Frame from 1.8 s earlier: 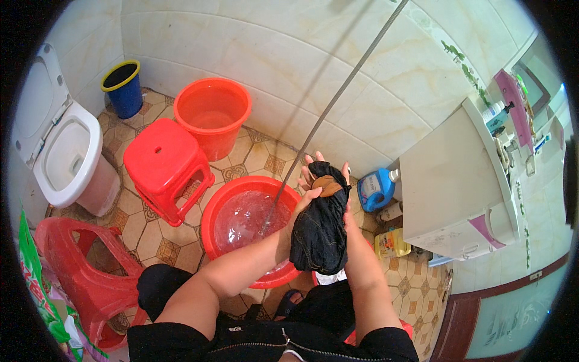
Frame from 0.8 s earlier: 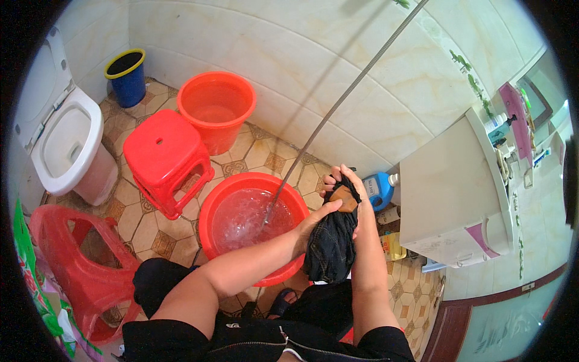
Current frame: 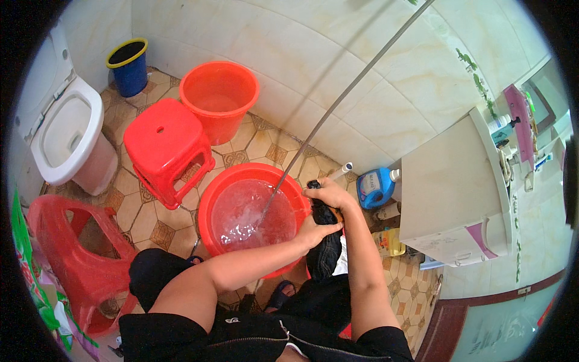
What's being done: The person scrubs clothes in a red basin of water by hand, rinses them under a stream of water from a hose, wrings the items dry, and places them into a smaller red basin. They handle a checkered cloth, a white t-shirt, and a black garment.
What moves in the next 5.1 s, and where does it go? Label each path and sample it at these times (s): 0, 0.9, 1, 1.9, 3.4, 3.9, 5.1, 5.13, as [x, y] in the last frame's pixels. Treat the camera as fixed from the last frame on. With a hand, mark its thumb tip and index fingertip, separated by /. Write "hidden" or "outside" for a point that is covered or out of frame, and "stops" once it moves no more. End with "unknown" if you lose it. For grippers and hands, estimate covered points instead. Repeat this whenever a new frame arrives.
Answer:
black garment with brown patch: [324, 233] [324, 220] [323, 217] [323, 225] [325, 225] [327, 227] [308, 200] [308, 198]
left hand: [341, 224]/[337, 216] [346, 211]/[337, 193] [345, 204]/[339, 193] [333, 188]/[350, 203] [344, 216]/[337, 203] [346, 216]/[338, 203] [330, 184]/[330, 186] [325, 177]/[328, 183]
right hand: [305, 194]/[309, 197] [319, 164]/[317, 168] [334, 160]/[324, 155] [336, 163]/[331, 166] [315, 171]/[318, 186] [316, 173]/[319, 187] [341, 148]/[329, 147] [341, 147]/[329, 146]

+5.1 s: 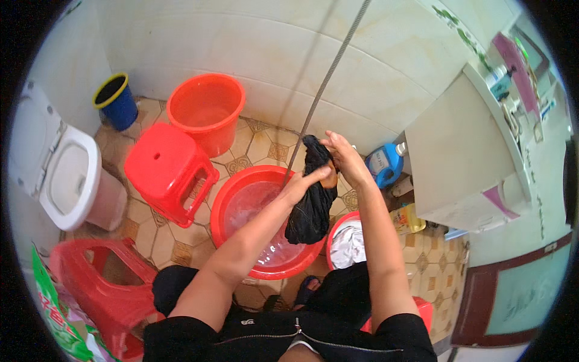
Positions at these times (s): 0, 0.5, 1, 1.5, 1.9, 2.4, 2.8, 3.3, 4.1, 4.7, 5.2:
black garment with brown patch: [311, 193] [311, 202] [324, 187] [339, 186] [333, 184] [325, 181] [318, 182] [318, 182] [279, 145] [272, 125] [299, 138]
left hand: [324, 169]/[330, 173] [310, 149]/[338, 175] [324, 167]/[336, 181] [318, 160]/[359, 184] [334, 201]/[337, 186] [334, 199]/[331, 181] [328, 197]/[324, 180] [331, 195]/[324, 173] [292, 145]/[293, 139] [304, 144]/[290, 125] [312, 183]/[312, 155]
right hand: [334, 135]/[323, 135] [325, 154]/[310, 152] [337, 143]/[330, 139] [385, 140]/[351, 128] [344, 138]/[333, 141] [318, 147]/[320, 150] [312, 149]/[313, 153] [312, 149]/[313, 153] [303, 149]/[321, 128] [314, 142]/[290, 142] [303, 154]/[289, 162]

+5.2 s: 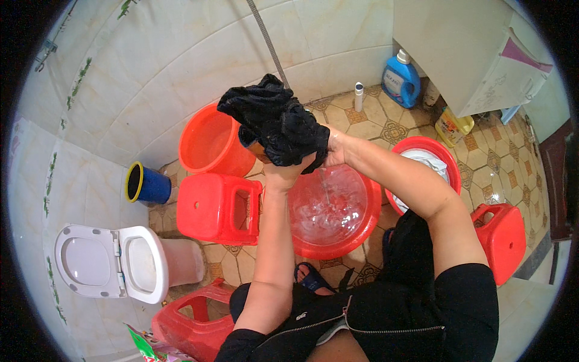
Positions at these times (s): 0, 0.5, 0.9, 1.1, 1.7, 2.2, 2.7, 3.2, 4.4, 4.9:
black garment with brown patch: [276, 122] [294, 127] [299, 128] [299, 128] [289, 121] [296, 119] [303, 142] [389, 150] [426, 198] [426, 198]
left hand: [313, 153]/[295, 129] [318, 161]/[305, 136] [320, 163]/[305, 136] [320, 162]/[303, 134] [309, 147]/[287, 122] [314, 147]/[292, 123] [312, 148]/[296, 140] [347, 145]/[351, 148] [301, 197]/[311, 192] [312, 183]/[320, 180]
right hand: [293, 130]/[286, 146] [294, 138]/[289, 153] [297, 140]/[293, 155] [298, 139]/[293, 155] [298, 155]/[295, 165] [336, 213]/[327, 197] [319, 143]/[305, 151] [400, 170]/[386, 148] [297, 204]/[291, 209] [316, 193]/[313, 186]

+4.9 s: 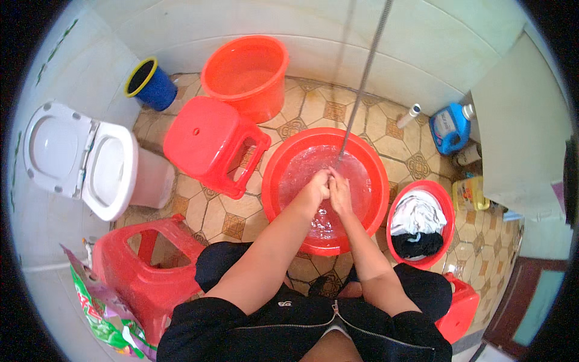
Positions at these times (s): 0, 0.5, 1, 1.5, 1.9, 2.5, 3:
large red basin: [326, 191] [326, 191] [331, 191] [330, 190] [333, 190] [319, 175] [325, 174]
bright red plastic stool: [215, 146] [225, 137] [219, 138] [214, 132] stops
left hand: [331, 167]/[340, 168] [274, 140]/[271, 148] [219, 157]/[238, 177] [204, 151]/[219, 165] [278, 202]/[277, 195] [263, 157]/[263, 151] [282, 148]/[281, 139]
right hand: [334, 180]/[333, 171] [323, 192]/[328, 186] [372, 179]/[384, 167] [384, 185]/[393, 181] [386, 200]/[399, 188] [364, 207]/[369, 199] [423, 240]/[421, 245]

